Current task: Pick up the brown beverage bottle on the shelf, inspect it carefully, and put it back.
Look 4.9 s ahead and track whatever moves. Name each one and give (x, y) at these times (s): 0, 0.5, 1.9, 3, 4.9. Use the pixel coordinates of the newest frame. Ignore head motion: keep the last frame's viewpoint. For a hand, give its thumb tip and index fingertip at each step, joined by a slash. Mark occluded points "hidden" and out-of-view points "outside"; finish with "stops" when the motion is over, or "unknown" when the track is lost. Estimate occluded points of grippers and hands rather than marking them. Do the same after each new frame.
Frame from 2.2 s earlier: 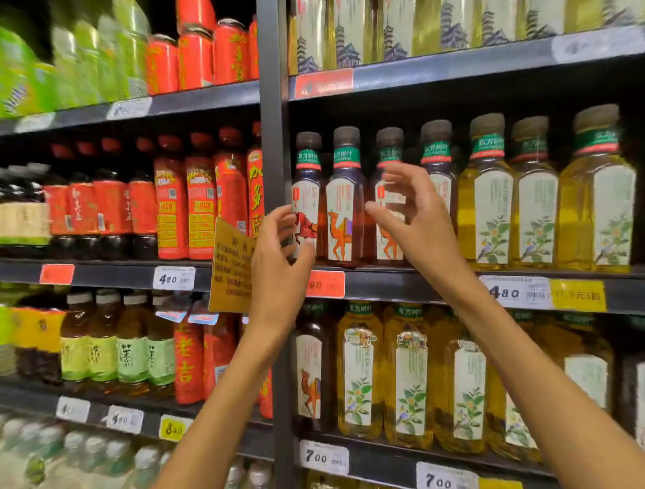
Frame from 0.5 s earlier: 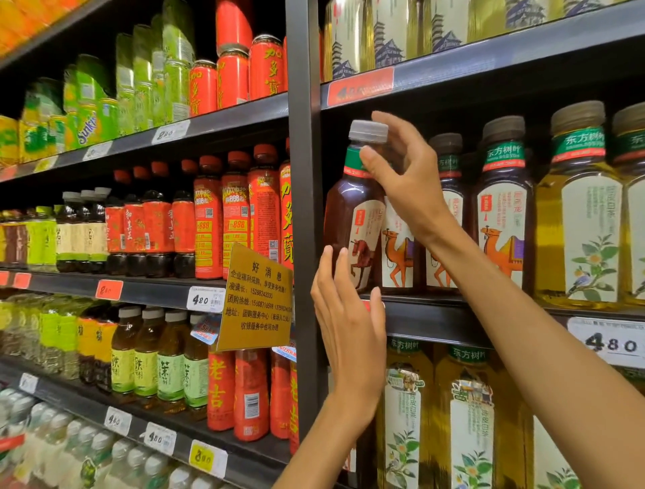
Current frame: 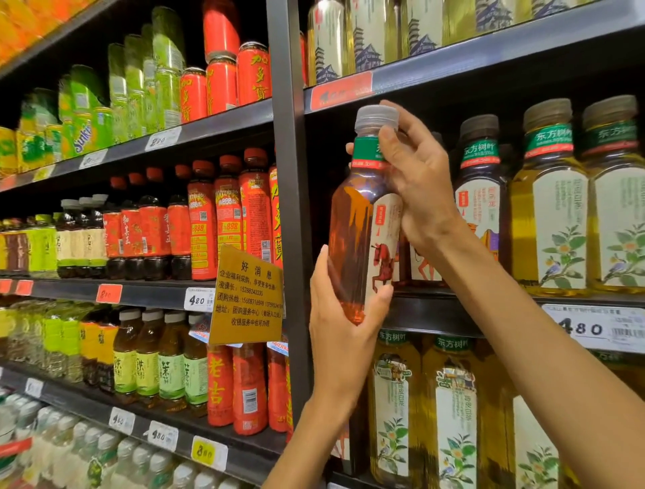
brown tea bottle with red horse label: (365, 220) (370, 318) outside outside outside
left hand: (391, 286)/(330, 241) (368, 364)/(388, 339) outside outside outside
right hand: (379, 135)/(377, 112) (353, 200)/(346, 198) outside/(466, 486) outside outside/(473, 483)

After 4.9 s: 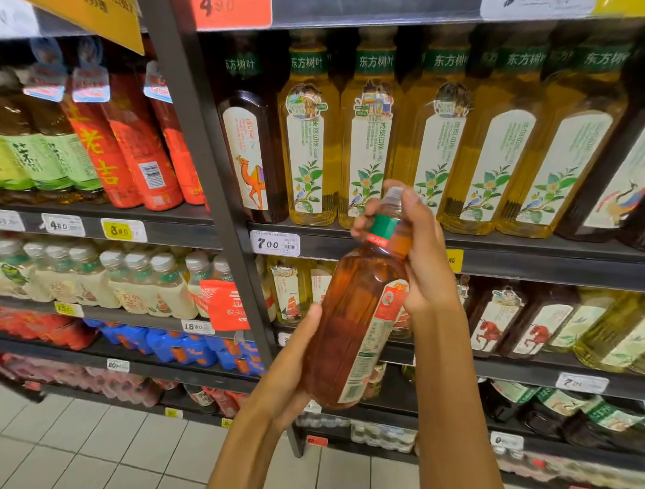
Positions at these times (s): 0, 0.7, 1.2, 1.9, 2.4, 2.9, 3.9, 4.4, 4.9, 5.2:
brown tea bottle with red horse label: (358, 308) (361, 300) (355, 299) (351, 307) (351, 301) (353, 304) (350, 304) (350, 312) (350, 320) (354, 315)
left hand: (313, 308)/(353, 308) (326, 307)/(360, 305) (319, 309)/(354, 305) (319, 297)/(359, 318) (324, 286)/(344, 288) (315, 292)/(357, 299) unknown
right hand: (392, 187)/(375, 187) (399, 186)/(384, 190) (393, 193)/(367, 192) (396, 188)/(357, 191) (392, 189)/(371, 189) (392, 187)/(355, 195) (379, 194)/(365, 189) unknown

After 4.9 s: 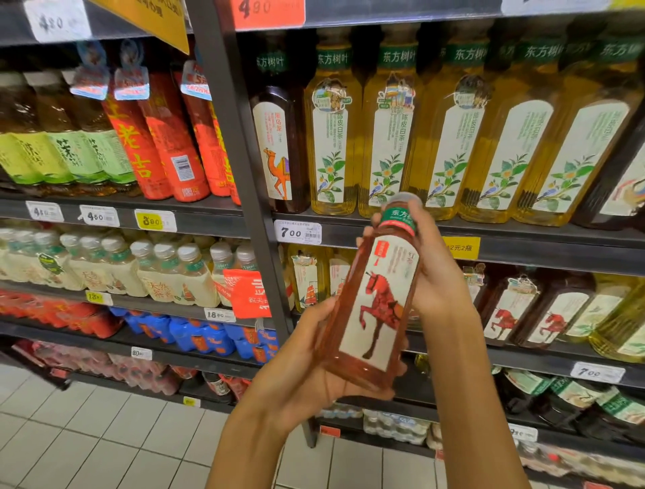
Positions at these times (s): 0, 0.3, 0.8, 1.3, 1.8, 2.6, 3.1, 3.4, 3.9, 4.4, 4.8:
brown tea bottle with red horse label: (375, 297) (380, 292) (376, 265) (387, 271) (380, 281) (381, 301) (386, 293) (380, 292) (382, 272) (382, 256) (372, 241)
left hand: (344, 297)/(398, 312) (367, 318)/(374, 303) (394, 319)/(370, 259) (393, 331)/(379, 280) (358, 282)/(369, 282) (354, 287)/(401, 314) (350, 281)/(381, 285) (367, 284)/(420, 319) (355, 269)/(386, 269) (360, 254)/(427, 279) (335, 237)/(380, 246)
right hand: (400, 200)/(379, 209) (408, 183)/(390, 186) (358, 230)/(367, 184) (409, 184)/(391, 159) (404, 179)/(402, 156) (395, 190)/(386, 188) (416, 189)/(406, 181) (427, 176)/(389, 172) (403, 162)/(386, 166) (368, 134)/(353, 153) (382, 101)/(361, 98)

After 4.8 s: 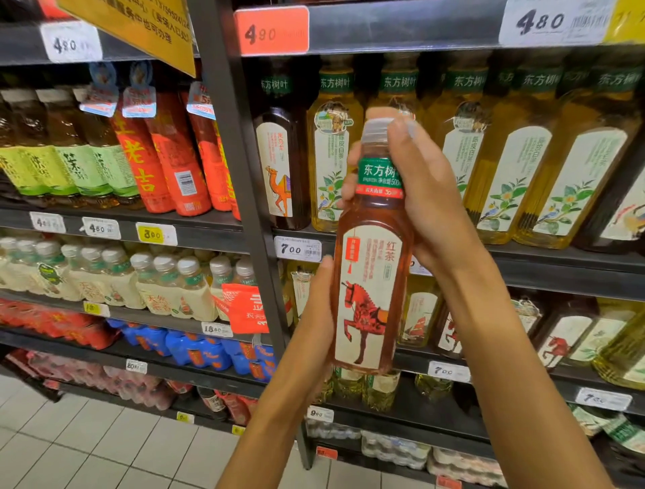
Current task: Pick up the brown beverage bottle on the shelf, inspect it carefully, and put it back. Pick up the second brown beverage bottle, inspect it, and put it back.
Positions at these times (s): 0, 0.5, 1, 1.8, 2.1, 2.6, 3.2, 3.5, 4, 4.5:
brown tea bottle with red horse label: (371, 262) (382, 260) (385, 220) outside outside outside outside stops
left hand: (334, 257)/(379, 267) (331, 255)/(363, 258) (394, 237)/(386, 209) outside outside outside outside outside outside outside
right hand: (382, 127)/(361, 123) (432, 150)/(370, 151) (412, 76)/(376, 87) outside outside outside outside outside outside outside

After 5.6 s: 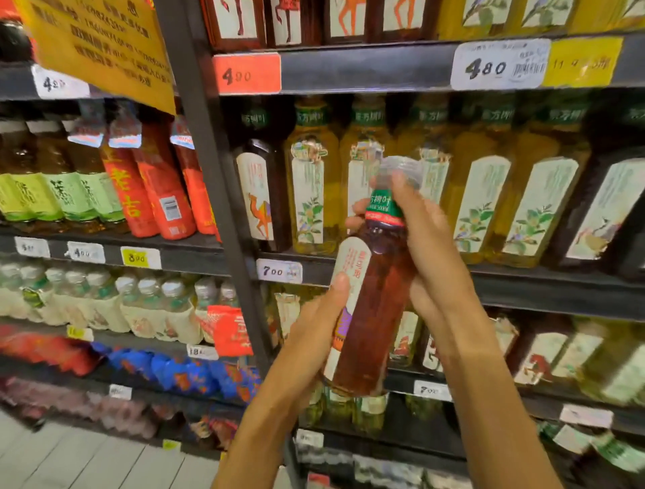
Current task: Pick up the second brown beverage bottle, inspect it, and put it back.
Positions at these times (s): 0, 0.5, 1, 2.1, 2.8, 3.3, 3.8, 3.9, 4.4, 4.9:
brown tea bottle with orange camel label: (371, 287) (412, 326) (426, 363) (390, 344) (402, 356) (403, 337) (401, 310) (388, 312) (403, 328) (396, 309)
left hand: (352, 277)/(377, 281) (383, 299)/(402, 308) (392, 334)/(414, 339) (370, 335)/(400, 348) (390, 350)/(443, 361) (388, 356)/(410, 344) (423, 370)/(390, 300) (410, 351)/(381, 282) (411, 403)/(405, 334) (370, 318)/(405, 321)
right hand: (385, 173)/(365, 187) (439, 223)/(420, 221) (486, 238)/(440, 238) (407, 227)/(395, 236) (409, 244)/(392, 258) (420, 217)/(410, 231) (416, 248)/(415, 217) (395, 297)/(402, 254) (419, 235)/(394, 208) (450, 175)/(400, 179)

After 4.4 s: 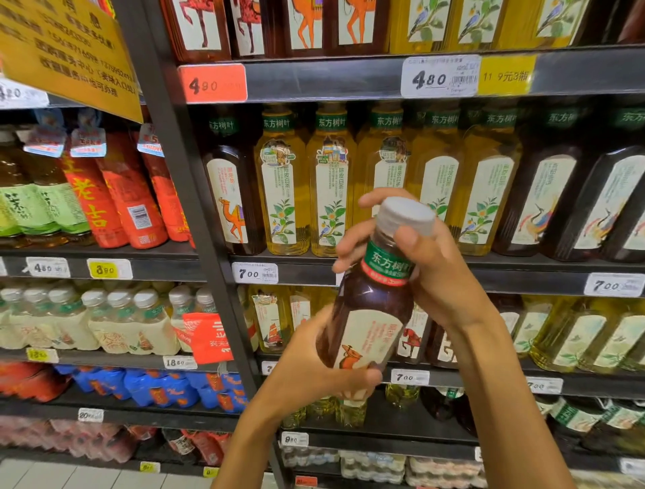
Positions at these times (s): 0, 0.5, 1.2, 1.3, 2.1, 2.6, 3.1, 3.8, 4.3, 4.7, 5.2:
brown tea bottle with orange camel label: (371, 311) (364, 295) (368, 292) (370, 290) (357, 274) (359, 289) (375, 298) (370, 254) (360, 245) (383, 255) (381, 256)
left hand: (382, 377)/(374, 317) (341, 304)/(374, 307) (336, 280)/(387, 296) (334, 280)/(379, 287) (323, 270)/(367, 273) (331, 270)/(416, 299) (373, 285)/(410, 288) (391, 318)/(362, 257) (382, 284)/(361, 204) (393, 314)/(369, 243) (351, 254)/(385, 261)
right hand: (374, 223)/(355, 203) (402, 173)/(361, 178) (387, 162)/(355, 174) (384, 163)/(361, 177) (368, 153)/(351, 160) (354, 180)/(349, 195) (362, 217)/(355, 234) (371, 162)/(371, 140) (358, 238)/(368, 182) (374, 149)/(370, 145) (402, 127)/(372, 141)

